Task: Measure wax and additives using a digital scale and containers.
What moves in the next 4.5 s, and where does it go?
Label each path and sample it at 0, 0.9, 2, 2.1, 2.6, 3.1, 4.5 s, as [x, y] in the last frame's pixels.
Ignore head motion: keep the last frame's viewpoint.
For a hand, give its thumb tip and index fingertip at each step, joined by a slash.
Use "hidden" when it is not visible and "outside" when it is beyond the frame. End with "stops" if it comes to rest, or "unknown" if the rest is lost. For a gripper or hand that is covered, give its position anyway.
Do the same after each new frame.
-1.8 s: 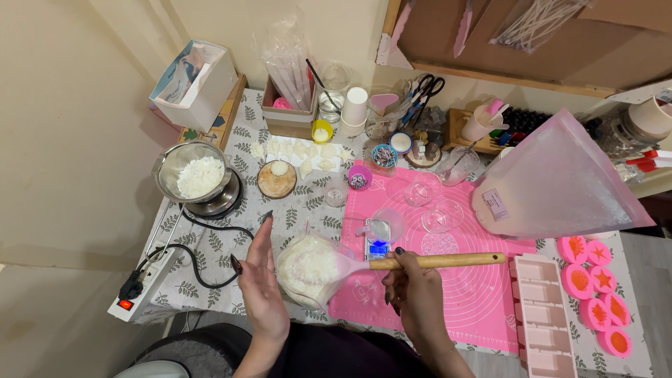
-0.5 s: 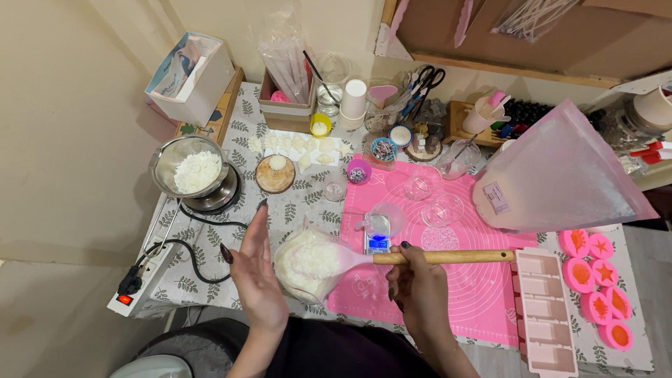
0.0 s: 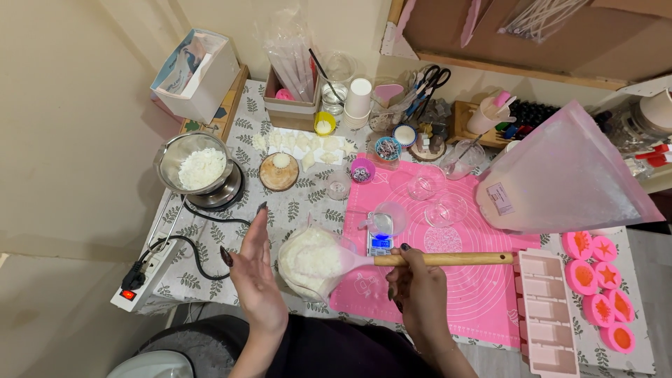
pink silicone spatula with wooden handle: [407, 259] [448, 241] [446, 234] [477, 237] [493, 258] [380, 272] [383, 271]
left hand: [229, 256]/[259, 215] [250, 244]/[282, 207] [222, 253]/[255, 210] [215, 254]/[247, 211] [194, 254]/[227, 216] [248, 259]/[268, 234] [252, 254]/[288, 239]
right hand: [408, 251]/[391, 254] [463, 234]/[446, 234] [426, 226]/[425, 227] [459, 227]/[453, 226] [509, 255]/[499, 255] [369, 266]/[364, 260] [361, 264]/[349, 268]

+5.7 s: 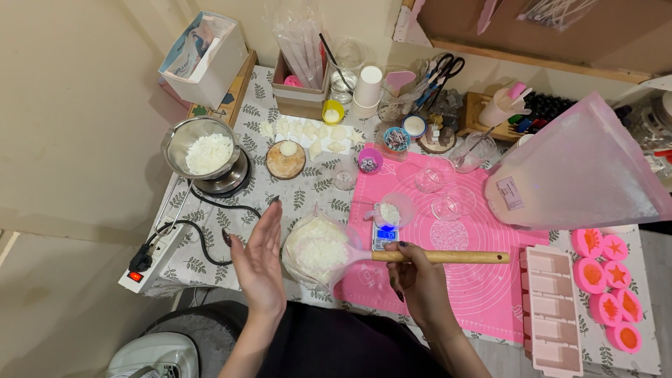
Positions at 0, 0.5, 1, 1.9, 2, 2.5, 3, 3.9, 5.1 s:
pink silicone spatula with wooden handle: [402, 256] [406, 256] [409, 252] [473, 234] [465, 228] [514, 253] [534, 283] [369, 258] [393, 258]
left hand: [231, 237]/[273, 206] [220, 240]/[269, 203] [224, 235]/[268, 195] [234, 229]/[274, 185] [222, 233]/[263, 187] [187, 245]/[229, 193] [178, 242]/[222, 196] [254, 243]/[283, 223] [235, 241]/[269, 216]
right hand: [407, 246]/[388, 248] [413, 246]/[394, 248] [417, 242]/[398, 243] [477, 227]/[463, 224] [462, 218]/[448, 216] [496, 235]/[481, 234] [545, 277]/[532, 268] [350, 249]/[352, 254] [398, 250]/[380, 252]

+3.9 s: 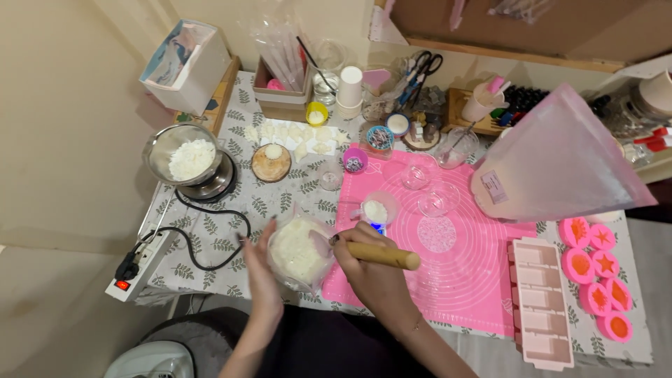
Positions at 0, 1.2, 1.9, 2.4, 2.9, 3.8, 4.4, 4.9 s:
pink silicone spatula with wooden handle: [357, 250] [384, 250] [385, 248] [389, 246] [391, 247] [390, 248] [393, 247] [445, 231]
left hand: [246, 241]/[275, 221] [227, 240]/[260, 214] [212, 239]/[254, 201] [209, 237]/[250, 197] [201, 238]/[245, 195] [195, 247]/[239, 201] [198, 246]/[242, 199] [212, 231]/[256, 189]
right hand: [338, 242]/[340, 246] [389, 242]/[372, 244] [389, 239]/[372, 242] [394, 238]/[376, 241] [395, 238]/[377, 241] [396, 239]/[377, 242] [399, 238]/[382, 240] [456, 224]/[437, 223]

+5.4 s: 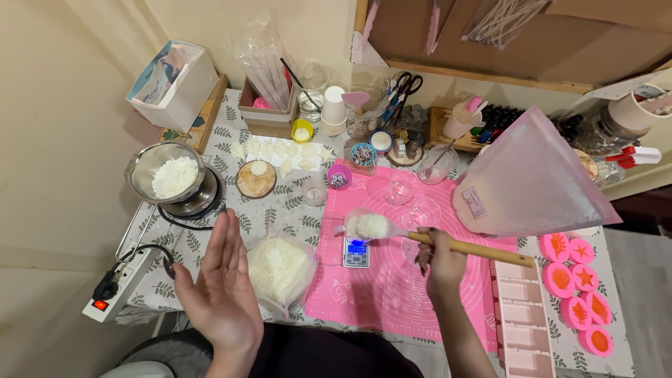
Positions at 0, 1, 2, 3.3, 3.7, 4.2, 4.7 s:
pink silicone spatula with wooden handle: [438, 240] [502, 293] [320, 270] [361, 277] stops
left hand: [175, 265]/[223, 216] [144, 266]/[200, 218] [223, 275]/[251, 254] [170, 287]/[209, 240] [161, 289]/[206, 237] stops
right hand: [435, 231]/[421, 231] [512, 288]/[498, 278] [298, 270]/[293, 272] [364, 265]/[346, 271] stops

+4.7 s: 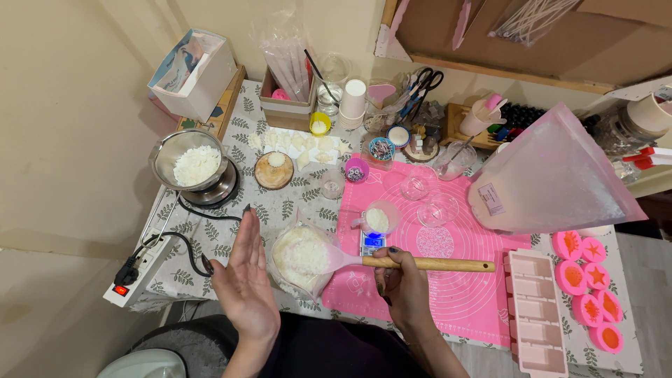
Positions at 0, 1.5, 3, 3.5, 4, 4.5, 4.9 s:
pink silicone spatula with wooden handle: [391, 261] [468, 248] [493, 259] [345, 268] [377, 267] [386, 267] [393, 264]
left hand: [211, 262]/[248, 215] [198, 263]/[237, 215] [205, 256]/[239, 215] [253, 255]/[276, 238] [254, 255]/[277, 239] [235, 255]/[250, 235] [219, 256]/[237, 227]
right hand: [395, 250]/[378, 256] [470, 237]/[455, 236] [508, 251]/[490, 247] [326, 263]/[330, 268] [360, 259]/[345, 263] [382, 259]/[366, 261] [397, 254]/[380, 257]

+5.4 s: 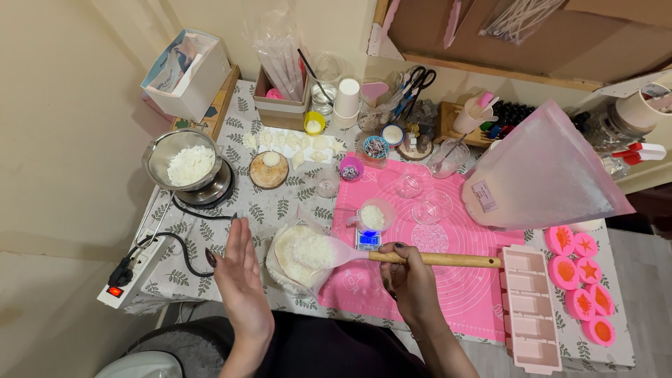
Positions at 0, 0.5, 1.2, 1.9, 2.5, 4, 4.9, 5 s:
pink silicone spatula with wooden handle: [397, 257] [400, 255] [470, 242] [473, 231] [495, 262] [389, 266] [457, 247] [463, 247]
left hand: [217, 256]/[235, 222] [216, 256]/[237, 220] [200, 255]/[223, 219] [193, 254]/[219, 219] [195, 249]/[223, 218] [222, 253]/[242, 237] [212, 255]/[233, 233] [213, 255]/[233, 233]
right hand: [401, 246]/[384, 251] [407, 244]/[391, 249] [473, 234]/[458, 233] [446, 221]/[432, 220] [503, 257]/[492, 249] [393, 257]/[374, 261] [470, 241]/[457, 241] [469, 239]/[453, 238]

